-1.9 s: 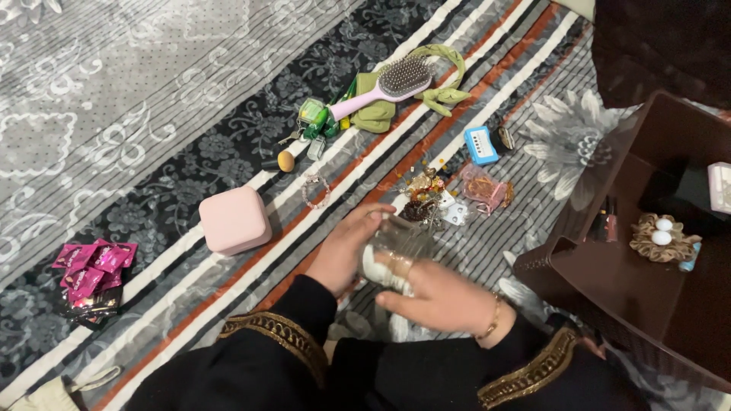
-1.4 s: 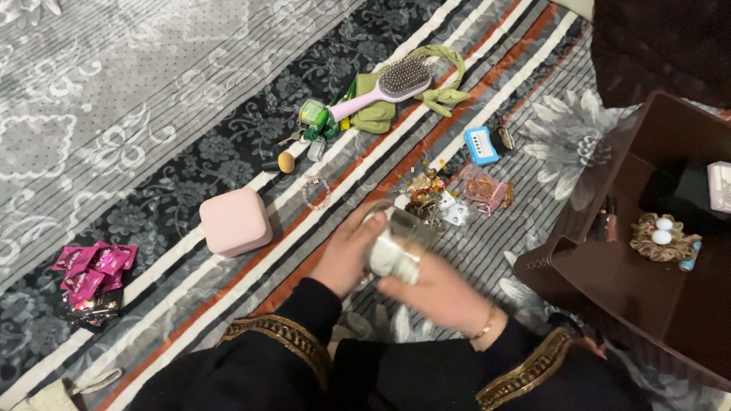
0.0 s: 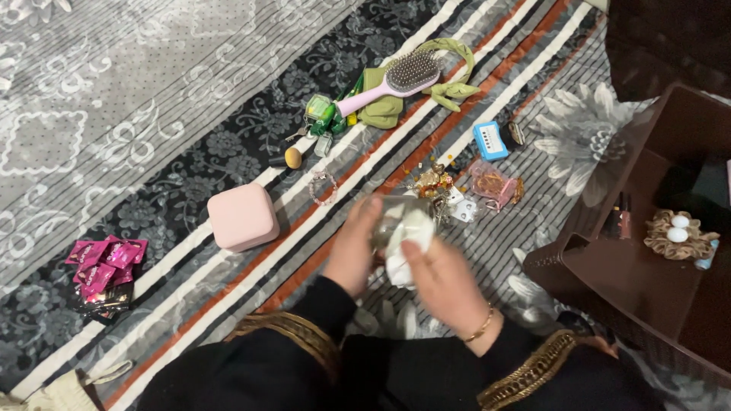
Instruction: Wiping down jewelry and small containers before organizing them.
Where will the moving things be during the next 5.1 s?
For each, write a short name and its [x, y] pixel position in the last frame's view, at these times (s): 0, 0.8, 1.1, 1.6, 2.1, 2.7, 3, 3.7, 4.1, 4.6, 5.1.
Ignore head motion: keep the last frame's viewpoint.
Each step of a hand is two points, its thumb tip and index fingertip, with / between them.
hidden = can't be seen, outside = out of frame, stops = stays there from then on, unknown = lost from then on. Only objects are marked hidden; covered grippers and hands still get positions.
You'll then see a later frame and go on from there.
small clear glass jar: [400, 226] [380, 224] [383, 228] [377, 212] [383, 226] stops
white wipe: [407, 245] [427, 229] [515, 226] [515, 226] [518, 220] [427, 217] [471, 212] [528, 207] stops
pale pink bead bracelet: [323, 188] [323, 188] [323, 188] [320, 184] [331, 178] [409, 209] [384, 199] [375, 212] [385, 212] [370, 208] hidden
left hand: [377, 196]/[378, 190] [349, 192]/[361, 207] [354, 199]/[358, 216] [325, 213]/[318, 201] [321, 171]/[328, 178] [407, 204]/[418, 209] [358, 177]/[366, 182] [370, 206]/[373, 215] [374, 193]/[380, 203] [357, 190]/[369, 198] [376, 218]/[377, 220]
right hand: [400, 236]/[395, 262] [433, 238]/[430, 242] [428, 252]/[430, 210] [381, 248]/[379, 237] [489, 235]/[499, 226] [417, 246]/[403, 228] [470, 231]/[472, 220] [465, 224]/[471, 213] [461, 225]/[466, 214] [460, 227]/[466, 216] [455, 225]/[462, 217]

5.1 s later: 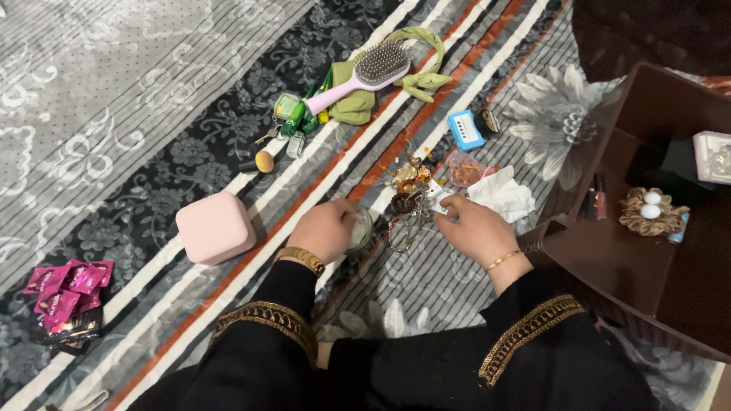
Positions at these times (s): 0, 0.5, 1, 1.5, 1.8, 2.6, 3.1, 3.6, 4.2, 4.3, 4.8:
small clear glass jar: [358, 228] [351, 226] [335, 207] [324, 203] stops
white wipe: [503, 194] [503, 194] [503, 194] [503, 194] [503, 194] [490, 190] [401, 258] [383, 253] [397, 233] [407, 225] [369, 268]
twisted metal bracelet: [401, 234] [401, 234] [401, 234] [400, 225] [400, 216] [379, 231] hidden hidden [370, 230] [374, 234] [342, 241]
left hand: [353, 216]/[356, 217] [336, 216]/[324, 197] [322, 207]/[314, 219] [371, 212]/[378, 189] [395, 232]/[394, 225] [378, 205]/[393, 206] [399, 230]/[413, 233] [372, 231]/[391, 223] [333, 208]/[361, 196] [322, 205]/[351, 194] [301, 204]/[332, 193]
right hand: [433, 216]/[440, 207] [435, 217]/[441, 208] [432, 230]/[421, 225] [402, 237]/[405, 239] [404, 223]/[400, 224] [482, 208]/[487, 203] [411, 244]/[396, 243] [385, 256]/[378, 253] [411, 227]/[399, 240] [428, 224]/[408, 227] [366, 262]/[350, 262]

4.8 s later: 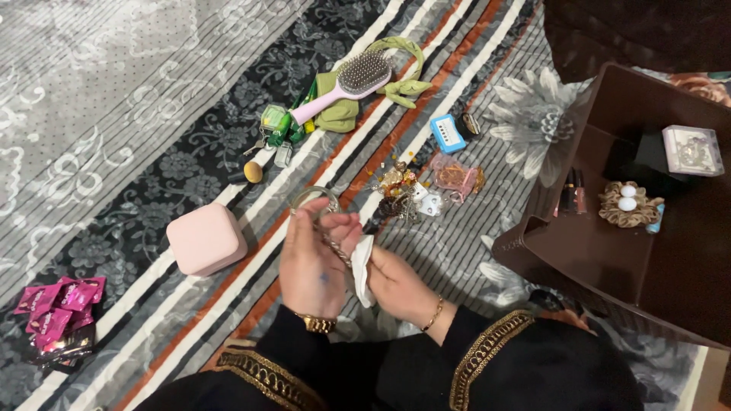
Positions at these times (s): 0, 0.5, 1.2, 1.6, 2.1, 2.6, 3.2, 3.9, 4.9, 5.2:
white wipe: [362, 269] [390, 226] [418, 219] [477, 166] stops
metal link bracelet: hidden hidden hidden [355, 231] [364, 232] [388, 244] [359, 239] hidden hidden hidden
left hand: [294, 211]/[324, 199] [325, 206]/[341, 200] [395, 245]/[388, 222] [346, 227]/[366, 225] [351, 217]/[359, 191] [384, 236]/[386, 222] [343, 215]/[365, 222] [301, 195]/[316, 188] [389, 234]/[382, 219] [371, 224]/[376, 227]
right hand: [360, 264]/[345, 265] [394, 214]/[379, 233] [424, 206]/[419, 215] [462, 193]/[495, 177] [377, 225]/[360, 237] [400, 216]/[378, 228] [417, 192]/[373, 204] [440, 200]/[430, 189] [384, 201]/[384, 195] [398, 197]/[398, 192]

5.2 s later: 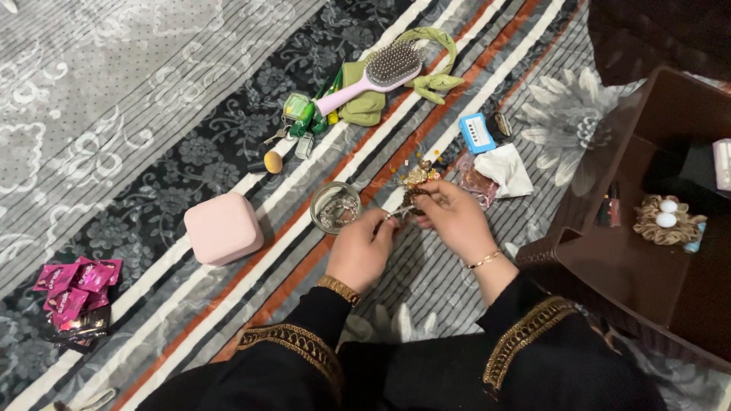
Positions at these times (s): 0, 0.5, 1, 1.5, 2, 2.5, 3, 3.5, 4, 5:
white wipe: [504, 170] [504, 170] [492, 158] [444, 249] [427, 239] [420, 240] [396, 268] [438, 234] [413, 228] [436, 224]
silver chain bracelet: [399, 212] [367, 192] [375, 208] hidden hidden hidden [367, 212] [382, 208] [373, 205] [354, 198]
dark brown coil hair tie: [416, 202] [424, 218] stops
left hand: [390, 224]/[395, 226] [361, 194]/[375, 196] [348, 195]/[358, 205] [428, 244]/[449, 246] [421, 241]/[432, 240] [410, 239]/[407, 250] [341, 198]/[359, 206] [337, 194]/[355, 205] [408, 242]/[402, 249] [297, 181]/[319, 183]
right hand: [420, 197]/[419, 192] [425, 215]/[424, 210] [491, 182]/[489, 166] [451, 252]/[453, 234] [441, 232]/[421, 238] [420, 230]/[422, 256] [401, 252]/[397, 272] [449, 215]/[435, 214] [423, 236]/[406, 232] [447, 205]/[432, 210]

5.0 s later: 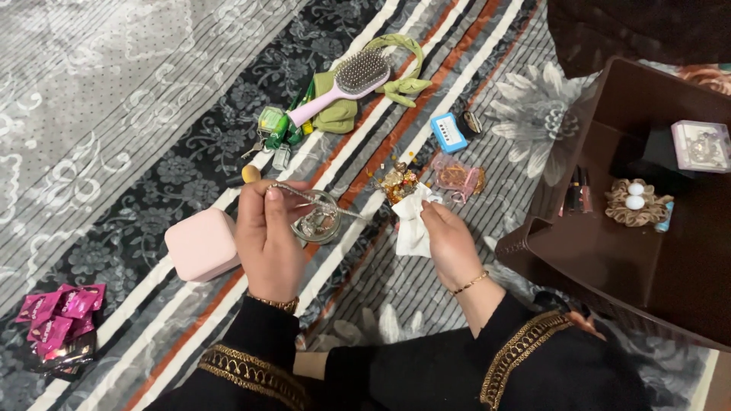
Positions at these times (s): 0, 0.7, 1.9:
silver chain bracelet: [323, 203] [299, 195] [318, 213]
left hand: [265, 191]/[288, 192] [266, 187]/[284, 187] [302, 208]/[313, 203]
right hand: [423, 204]/[409, 210] [426, 206]/[416, 212] [407, 218]/[411, 210]

